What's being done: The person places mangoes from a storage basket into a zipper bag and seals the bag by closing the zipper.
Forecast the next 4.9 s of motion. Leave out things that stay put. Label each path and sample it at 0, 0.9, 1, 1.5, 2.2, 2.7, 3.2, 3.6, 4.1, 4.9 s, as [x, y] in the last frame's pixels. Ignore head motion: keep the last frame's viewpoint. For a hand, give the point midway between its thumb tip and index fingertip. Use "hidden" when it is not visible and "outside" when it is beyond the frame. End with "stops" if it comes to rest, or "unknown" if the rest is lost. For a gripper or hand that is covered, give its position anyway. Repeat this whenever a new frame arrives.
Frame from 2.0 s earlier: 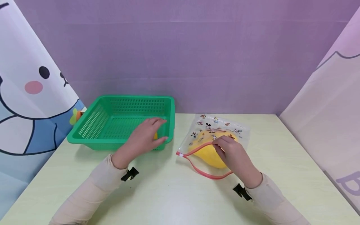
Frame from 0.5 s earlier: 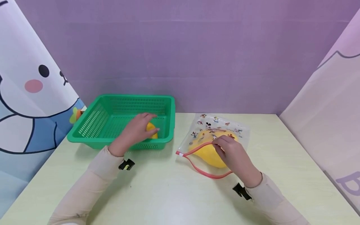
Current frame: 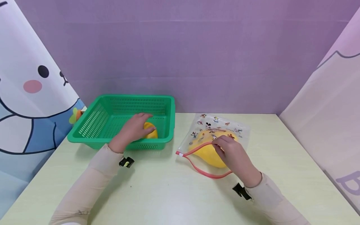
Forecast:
left hand: [153, 123] [152, 124] [152, 124] [152, 132] [151, 135] [152, 133] [154, 130] stops

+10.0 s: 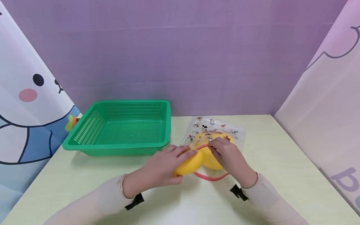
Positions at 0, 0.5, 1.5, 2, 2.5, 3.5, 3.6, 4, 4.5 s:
yellow mango: [189, 163] [197, 171] [208, 175] [211, 173] [212, 171] [213, 167] [213, 167] [212, 165] [212, 163]
left hand: [189, 165] [196, 171] [209, 176] [210, 174] [212, 172] [212, 168] [211, 168] [212, 168] [213, 165]

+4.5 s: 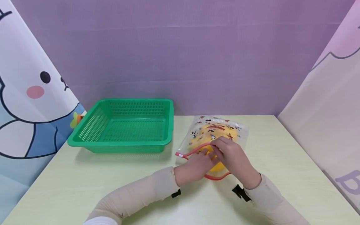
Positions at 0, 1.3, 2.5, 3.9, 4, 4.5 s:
left hand: [214, 164] [210, 177] [184, 157] stops
right hand: [210, 149] [210, 148] [211, 149] [217, 152] [222, 154] [229, 176]

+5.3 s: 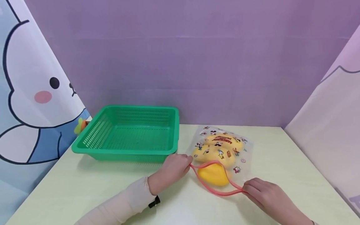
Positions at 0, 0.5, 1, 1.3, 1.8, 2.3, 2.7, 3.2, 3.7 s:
yellow mango: [214, 174] [216, 170] [219, 165] [222, 161] [221, 146] [216, 140] [209, 137] [206, 136] [205, 138]
clear cartoon-print zipper bag with red seal: [220, 157] [220, 156] [221, 153] [222, 151] [223, 144] [223, 142] [224, 138] [224, 133] [224, 134]
left hand: [187, 166] [186, 166] [186, 166] [191, 163] [192, 146] [190, 133] [191, 123] [193, 119] [194, 120]
right hand: [242, 194] [254, 187] [263, 176] [269, 166] [275, 148] [279, 133] [280, 129] [278, 122] [219, 129]

